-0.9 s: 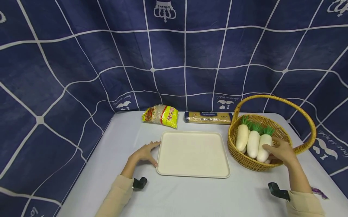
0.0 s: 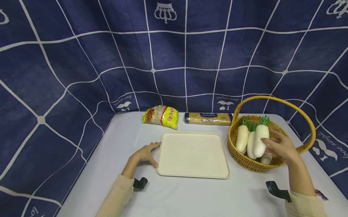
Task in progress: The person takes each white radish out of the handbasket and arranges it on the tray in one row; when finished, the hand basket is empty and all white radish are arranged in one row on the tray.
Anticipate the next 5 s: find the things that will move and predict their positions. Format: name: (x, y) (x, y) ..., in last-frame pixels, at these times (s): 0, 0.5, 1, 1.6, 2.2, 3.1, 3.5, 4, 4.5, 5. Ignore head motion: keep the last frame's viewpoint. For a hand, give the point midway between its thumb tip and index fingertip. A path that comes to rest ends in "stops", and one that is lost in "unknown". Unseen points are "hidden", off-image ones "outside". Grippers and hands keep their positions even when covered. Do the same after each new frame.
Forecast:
white radish with green top: (261, 140) (252, 141) (248, 141) (243, 142) (238, 142) (231, 142) (228, 141) (223, 141) (218, 141) (213, 141)
right hand: (267, 135) (257, 135) (253, 134) (248, 136) (241, 136) (234, 134) (230, 134) (226, 134) (221, 134) (215, 134)

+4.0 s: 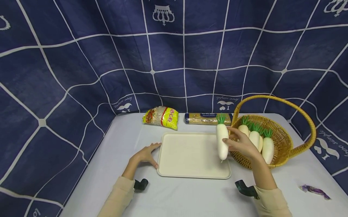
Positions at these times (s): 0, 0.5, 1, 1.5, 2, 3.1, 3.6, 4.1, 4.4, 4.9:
white radish with green top: (222, 141) (218, 141) (212, 142) (207, 142) (202, 144) (193, 147) (190, 148) (187, 148) (186, 150) (183, 151)
right hand: (225, 134) (220, 134) (214, 134) (209, 135) (203, 137) (194, 141) (190, 142) (187, 143) (186, 145) (183, 145)

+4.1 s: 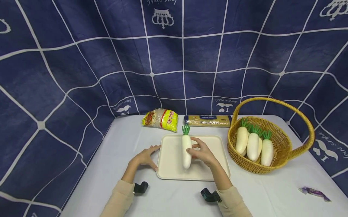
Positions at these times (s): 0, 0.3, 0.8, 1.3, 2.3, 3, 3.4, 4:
white radish with green top: (186, 151) (185, 152) (182, 153) (178, 154) (171, 157) stops
right hand: (187, 145) (186, 147) (182, 147) (178, 149) (171, 152) (169, 153) (169, 153) (174, 153)

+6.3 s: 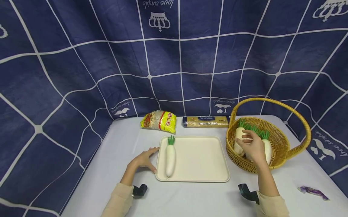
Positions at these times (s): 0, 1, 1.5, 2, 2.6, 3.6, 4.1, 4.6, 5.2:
white radish with green top: (251, 146) (251, 146) (251, 146) (251, 147) (252, 144) (245, 144) (239, 144) (233, 145) (228, 146)
right hand: (241, 136) (255, 141) (254, 142) (256, 142) (257, 140) (249, 139) (242, 139) (235, 140) (229, 141)

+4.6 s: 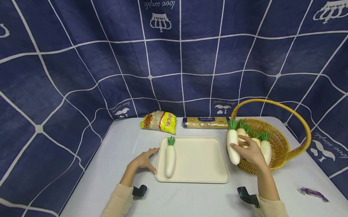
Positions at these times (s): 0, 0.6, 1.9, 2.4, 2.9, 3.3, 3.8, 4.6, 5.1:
white radish with green top: (233, 146) (228, 147) (217, 149) (213, 148) (210, 149) (208, 149) (206, 149) (201, 151) (198, 153)
right hand: (235, 141) (229, 142) (218, 143) (214, 143) (211, 143) (208, 144) (206, 144) (200, 146) (197, 148)

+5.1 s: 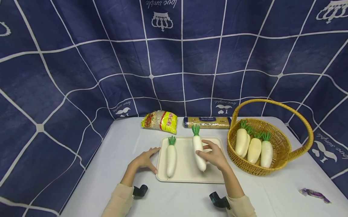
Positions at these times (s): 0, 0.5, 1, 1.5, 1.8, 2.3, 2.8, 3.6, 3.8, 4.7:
white radish with green top: (199, 153) (196, 154) (195, 156) (193, 157) (191, 159) (188, 160) (185, 161) (182, 162) stops
right hand: (198, 148) (195, 149) (193, 151) (191, 153) (190, 154) (187, 156) (184, 158) (181, 158) (180, 158) (191, 155)

